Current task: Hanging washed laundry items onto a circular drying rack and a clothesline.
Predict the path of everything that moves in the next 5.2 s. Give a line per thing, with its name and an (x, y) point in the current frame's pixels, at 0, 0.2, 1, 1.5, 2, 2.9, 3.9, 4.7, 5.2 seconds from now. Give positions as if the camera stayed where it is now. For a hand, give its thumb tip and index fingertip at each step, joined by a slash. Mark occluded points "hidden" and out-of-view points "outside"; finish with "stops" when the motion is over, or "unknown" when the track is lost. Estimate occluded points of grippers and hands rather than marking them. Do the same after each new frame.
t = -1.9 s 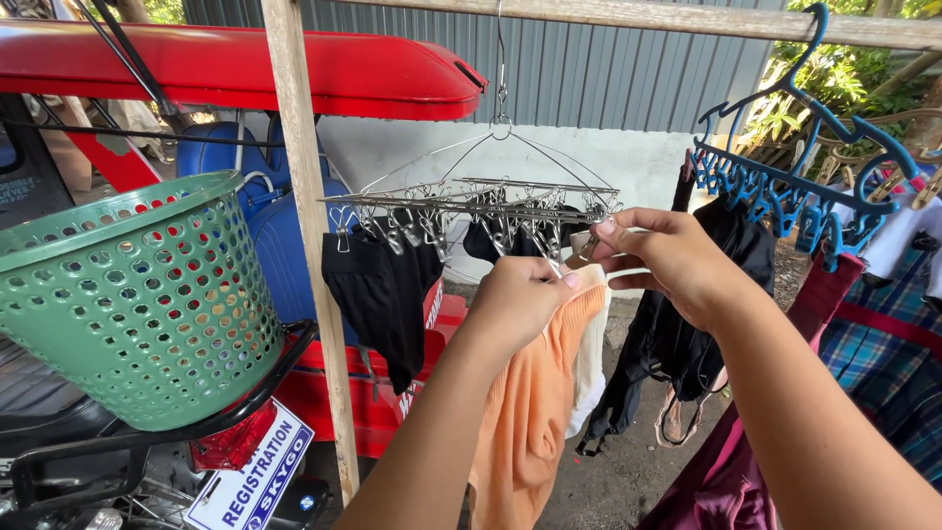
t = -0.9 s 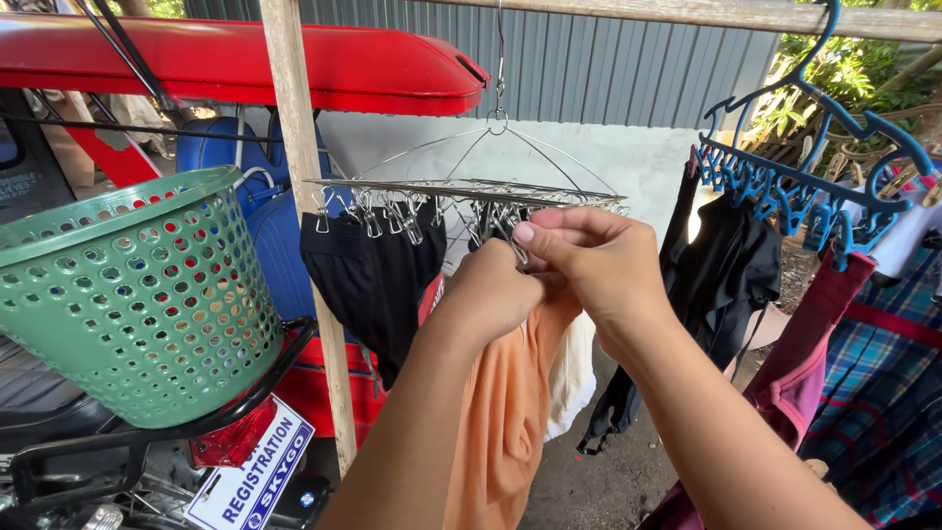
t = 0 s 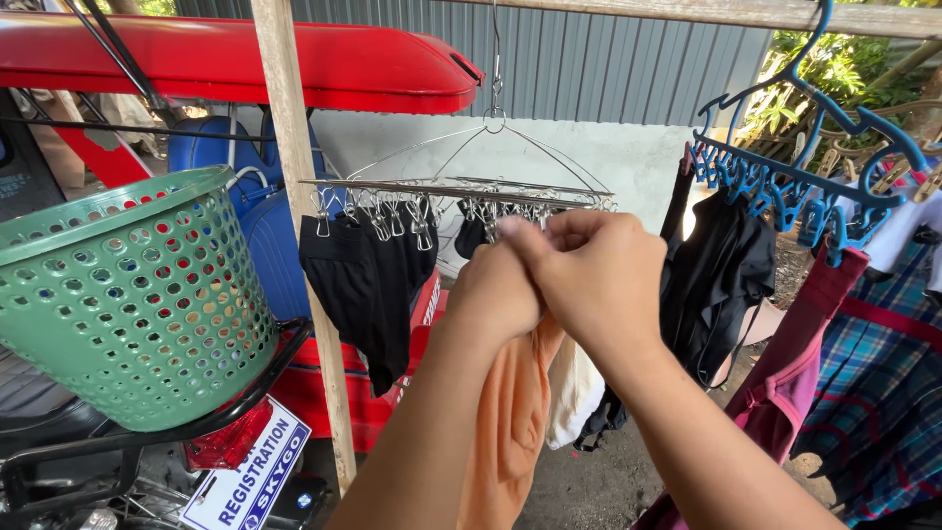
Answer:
peach underwear: (511, 405) (509, 405) (545, 390) (527, 381) (534, 410) (549, 398) (545, 409) (544, 403) (542, 413)
metal clip drying hanger: (474, 191) (475, 191) (478, 194) (488, 194) (485, 202) (487, 201) (485, 204) (488, 205) (517, 200)
left hand: (547, 263)/(541, 255) (544, 275)/(543, 272) (579, 253)/(585, 255) (579, 260)/(572, 252) (598, 299)/(574, 290) (601, 290)/(589, 297) (598, 303)/(559, 289) (581, 356)/(552, 332) (547, 338)/(502, 328)
right hand: (505, 223)/(546, 237) (548, 202)/(557, 225) (587, 223)/(562, 233) (596, 200)/(594, 225) (603, 212)/(591, 232) (610, 223)/(603, 240) (604, 232)/(602, 251) (616, 230)/(617, 256) (636, 242)/(681, 244)

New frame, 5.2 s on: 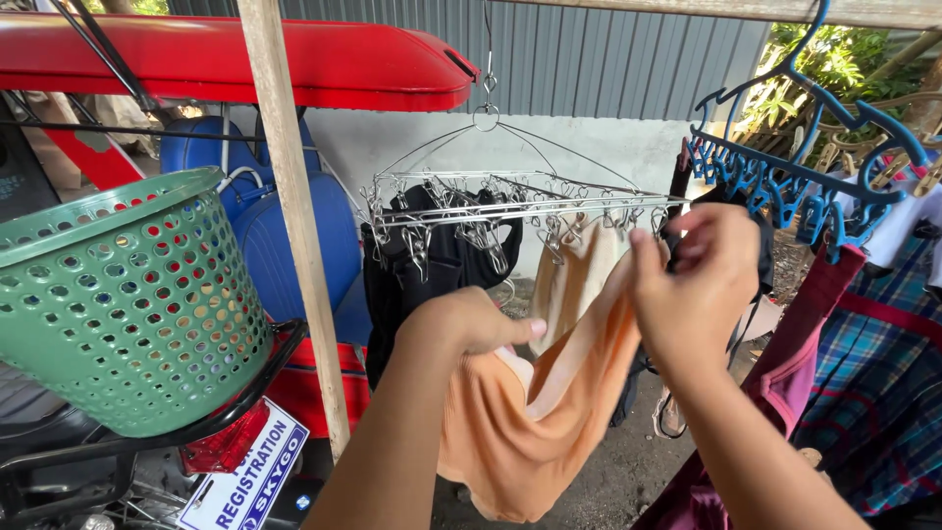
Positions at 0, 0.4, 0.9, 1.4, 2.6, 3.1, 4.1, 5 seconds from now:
peach underwear: (537, 412) (525, 415) (497, 417) (483, 408) (542, 406) (526, 404) (553, 399) (536, 390)
left hand: (541, 337)/(496, 328) (537, 318)/(478, 326) (473, 332)/(460, 316) (449, 313)/(453, 293) (516, 362)/(527, 339) (533, 346)/(537, 324) (554, 321)/(529, 319) (520, 290)/(506, 284)
right hand: (628, 239)/(673, 240) (576, 376)/(553, 344) (562, 365)/(558, 354) (546, 367)/(558, 342) (551, 326)/(538, 332) (553, 329)/(541, 333) (555, 309)/(549, 297) (543, 291)/(546, 279)

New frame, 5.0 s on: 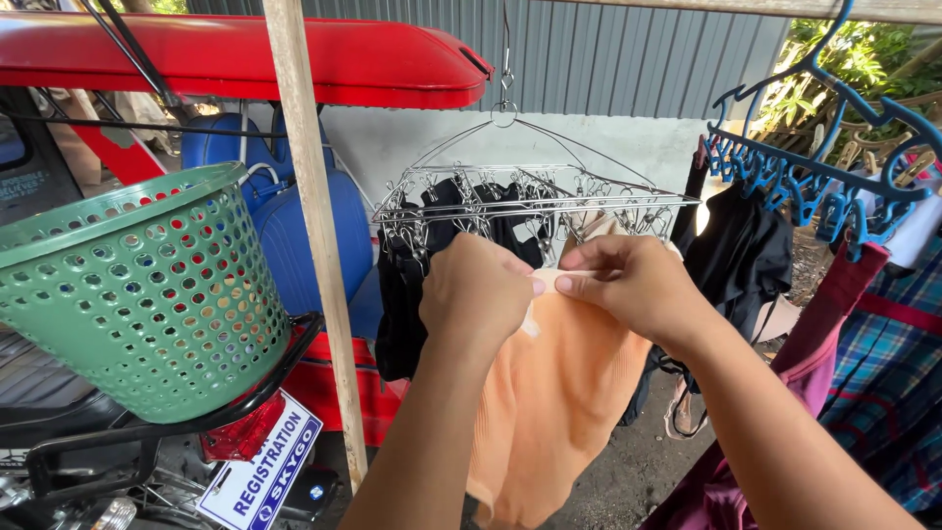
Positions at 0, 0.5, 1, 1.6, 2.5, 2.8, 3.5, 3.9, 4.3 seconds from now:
peach underwear: (556, 383) (540, 360) (537, 371) (539, 373) (534, 377) (545, 366) (547, 386) (550, 369) (557, 368)
left hand: (542, 284)/(528, 278) (537, 271)/(526, 262) (514, 272)/(521, 265) (531, 287)/(527, 267) (505, 292)/(510, 278) (491, 279)/(495, 283) (528, 304)/(507, 300) (539, 293)/(521, 282) (559, 265)/(536, 249)
right hand: (564, 285)/(567, 274) (541, 227)/(535, 224) (517, 215)/(517, 231) (559, 218)/(556, 228) (560, 296)/(546, 293) (559, 274)/(554, 280) (565, 302)/(573, 299) (566, 279)/(571, 271) (561, 282)/(555, 273)

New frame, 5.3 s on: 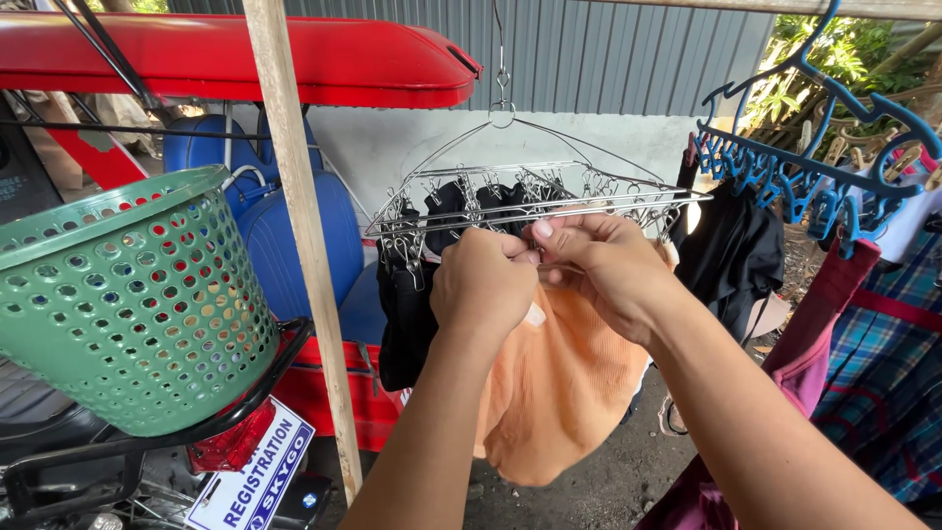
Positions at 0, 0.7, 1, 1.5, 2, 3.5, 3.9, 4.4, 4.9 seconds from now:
peach underwear: (559, 375) (538, 360) (541, 366) (547, 371) (552, 371) (533, 363) (574, 364) (567, 366) (545, 350)
left hand: (535, 255)/(533, 263) (510, 283)/(519, 279) (510, 280)/(527, 282) (525, 289)/(520, 284) (538, 272)/(530, 271) (542, 315)/(520, 317) (576, 257)/(556, 267) (554, 276)/(524, 281) (551, 279)/(500, 306)
right hand: (545, 225)/(539, 234) (547, 231)/(533, 239) (551, 232)/(540, 234) (550, 234)/(541, 236) (566, 235)/(557, 240) (575, 240)/(559, 248) (564, 277)/(542, 251) (559, 280)/(541, 270) (570, 256)/(559, 246)

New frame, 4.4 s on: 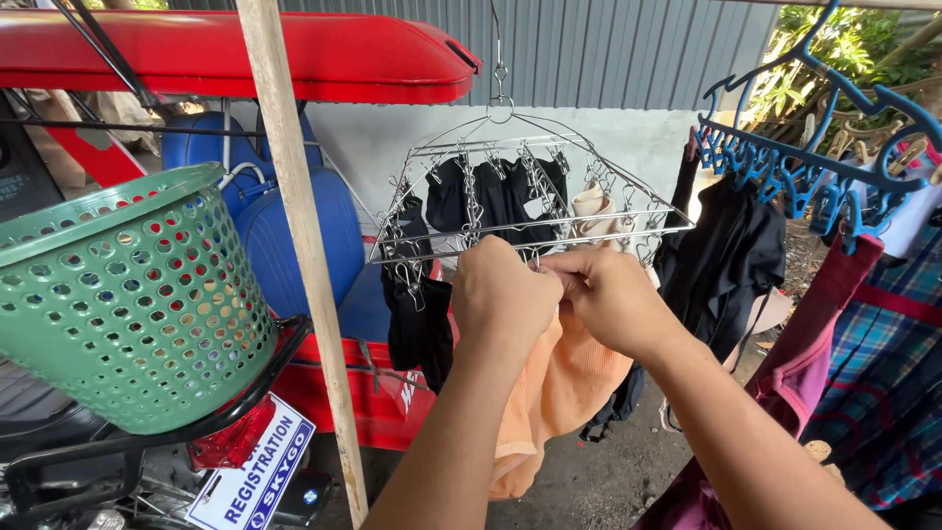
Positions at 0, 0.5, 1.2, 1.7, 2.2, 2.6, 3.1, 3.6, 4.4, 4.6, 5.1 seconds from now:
peach underwear: (562, 368) (540, 352) (529, 366) (528, 367) (533, 379) (531, 353) (545, 370) (537, 361) (535, 366) (535, 375) (526, 366)
left hand: (549, 277)/(519, 282) (545, 280)/(494, 307) (478, 292)/(491, 289) (482, 298)/(494, 300) (517, 302)/(503, 279) (518, 315)/(499, 286) (493, 274)/(491, 267) (488, 267)/(478, 260) (496, 277)/(485, 276) (495, 270)/(489, 273) (477, 269)/(463, 267)
right hand: (554, 281)/(535, 270) (565, 257)/(554, 246) (540, 308)/(512, 276) (558, 309)/(530, 294) (525, 277)/(538, 291) (511, 280)/(502, 265) (504, 291)/(497, 262) (500, 292)/(500, 285) (513, 257)/(505, 263) (511, 258)/(508, 259) (511, 252)/(497, 240)

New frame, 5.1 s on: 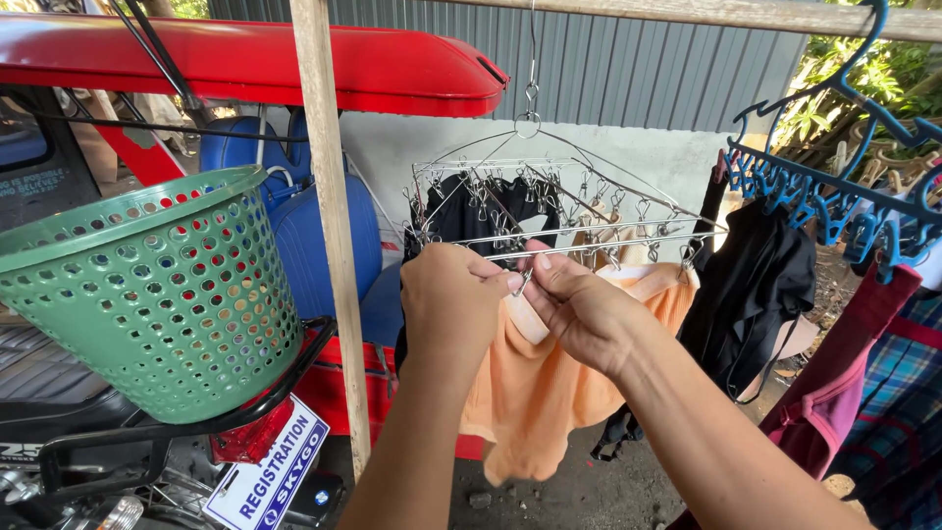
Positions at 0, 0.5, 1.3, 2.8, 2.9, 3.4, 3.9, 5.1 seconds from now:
peach underwear: (556, 375) (558, 385) (556, 376) (491, 305) stops
metal clip drying hanger: (548, 206) (547, 210) (549, 207) (329, 201) stops
green plastic laundry basket: (158, 294) (158, 294) (158, 294) (129, 309) (135, 303) (148, 296) (160, 269) (169, 262)
pale yellow garment: hidden hidden hidden hidden hidden hidden (190, 297) (232, 284)
left hand: (513, 278)/(499, 275) (509, 290)/(501, 290) (498, 265)/(496, 269) (121, 215)/(17, 187) (113, 213)/outside (71, 246)/outside (48, 331)/outside (67, 316)/outside
right hand: (544, 263)/(530, 250) (552, 267)/(551, 257) (541, 259)/(540, 255) (125, 228)/(125, 212) (137, 236)/(137, 221) (169, 260)/(183, 254) (212, 337)/(208, 343) (259, 344)/(242, 347)

